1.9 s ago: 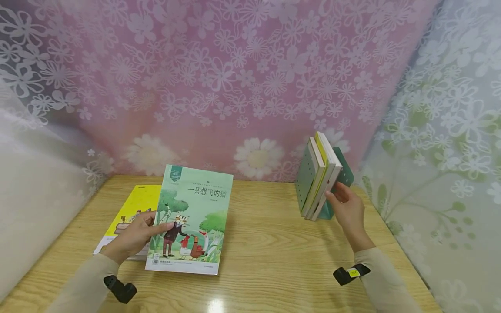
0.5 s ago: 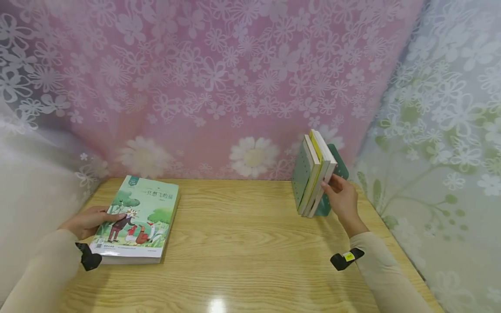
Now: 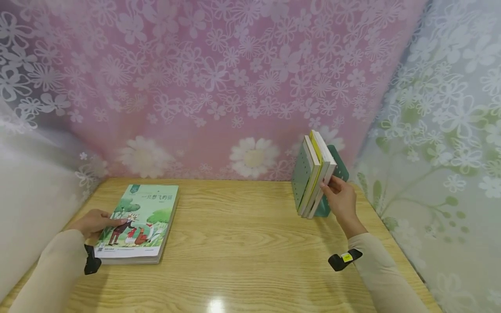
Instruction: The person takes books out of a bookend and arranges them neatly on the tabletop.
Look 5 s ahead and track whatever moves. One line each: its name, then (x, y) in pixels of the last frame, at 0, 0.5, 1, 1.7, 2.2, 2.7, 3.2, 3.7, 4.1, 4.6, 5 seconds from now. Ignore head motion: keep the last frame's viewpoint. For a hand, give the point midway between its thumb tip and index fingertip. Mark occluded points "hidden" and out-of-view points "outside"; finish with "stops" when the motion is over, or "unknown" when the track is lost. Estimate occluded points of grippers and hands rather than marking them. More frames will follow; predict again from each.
white and pink JINGDIAN book: (323, 178) (323, 178) (323, 178) (323, 178) (325, 179) (327, 182) (328, 190) (327, 192) (330, 197) (331, 200) (336, 207)
left hand: (122, 221) (123, 225) (126, 219) (127, 221) (125, 210) (142, 192) (163, 184) (187, 185) (199, 188) (210, 190) (217, 191)
right hand: (329, 179) (330, 179) (329, 179) (329, 180) (329, 181) (331, 186) (336, 196) (329, 197) (333, 203) (336, 206) (345, 218)

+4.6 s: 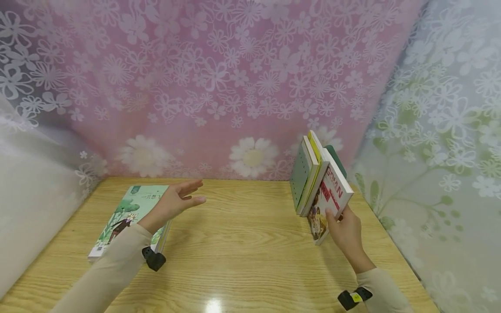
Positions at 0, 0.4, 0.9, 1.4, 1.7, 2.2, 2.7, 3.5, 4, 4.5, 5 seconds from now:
white and pink JINGDIAN book: (330, 199) (334, 206) (341, 221) (331, 230) (323, 231) (308, 231) (290, 226) (271, 226) (242, 217) (208, 212) (174, 209)
left hand: (210, 188) (217, 190) (228, 194) (245, 198) (259, 201) (275, 207) (272, 215) (257, 215) (229, 209) (196, 207) (160, 207)
right hand: (334, 205) (343, 216) (356, 230) (348, 234) (341, 236) (327, 233) (312, 225) (310, 217) (334, 194) (333, 187) (334, 184)

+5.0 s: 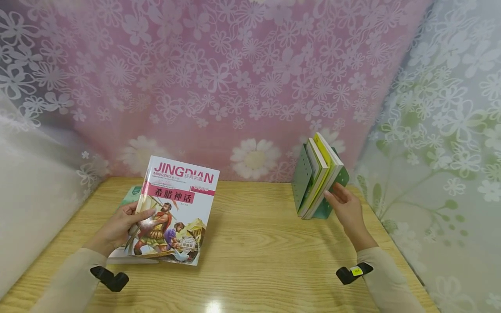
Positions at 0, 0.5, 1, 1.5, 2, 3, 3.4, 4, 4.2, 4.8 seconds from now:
white and pink JINGDIAN book: (175, 210) (141, 211) (138, 217) (140, 218) (139, 219) stops
yellow book with red-caped figure: (324, 175) (324, 175) (324, 175) (324, 175) (324, 175) (326, 178) (326, 178) (329, 184) stops
left hand: (161, 208) (130, 210) (128, 213) (132, 218) (127, 215) (126, 213) (118, 205) (141, 193) (155, 189) (185, 187)
right hand: (336, 186) (334, 182) (331, 182) (329, 184) (327, 184) (330, 189) (326, 189) (330, 195) (329, 194) (332, 196)

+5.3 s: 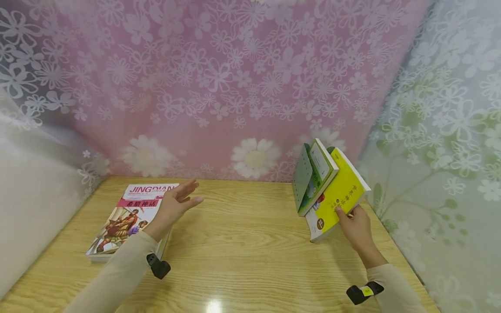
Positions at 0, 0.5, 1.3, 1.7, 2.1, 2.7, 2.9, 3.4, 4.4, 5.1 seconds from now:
yellow book with red-caped figure: (336, 194) (341, 206) (347, 223) (332, 227) (312, 226) (285, 219) (280, 220) (274, 222) (254, 218) (225, 215)
left hand: (206, 188) (221, 187) (245, 189) (247, 190) (257, 192) (269, 200) (266, 206) (260, 208) (242, 206) (216, 204)
right hand: (342, 204) (352, 215) (363, 230) (350, 231) (330, 227) (305, 218) (300, 217) (295, 219) (320, 205) (330, 199)

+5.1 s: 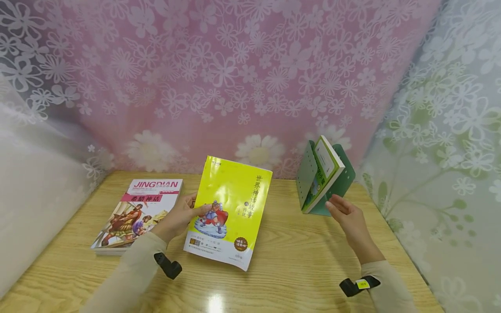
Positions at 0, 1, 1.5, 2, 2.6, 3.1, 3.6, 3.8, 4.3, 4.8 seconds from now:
yellow book with red-caped figure: (229, 212) (176, 203) (148, 203) (140, 211) stops
left hand: (220, 200) (167, 192) (141, 194) (138, 205) (129, 204) (129, 202) (132, 201) (131, 201) (127, 202) (125, 199)

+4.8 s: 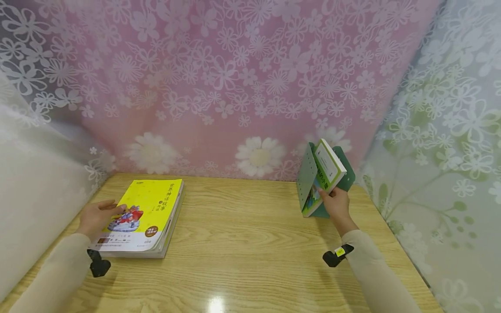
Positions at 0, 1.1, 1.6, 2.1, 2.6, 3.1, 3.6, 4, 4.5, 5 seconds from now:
lime-green book with cartoon people: (325, 177) (330, 189) (335, 199) (341, 209) (334, 221) (312, 225) (283, 223) (265, 224) (250, 222) (246, 224)
left hand: (126, 201) (167, 179) (190, 179) (208, 181) (218, 184) (230, 189) (237, 194) (241, 200) (241, 209) (238, 210)
right hand: (326, 187) (334, 201) (341, 209) (350, 218) (345, 227) (326, 229) (300, 226) (282, 226) (271, 222) (271, 221)

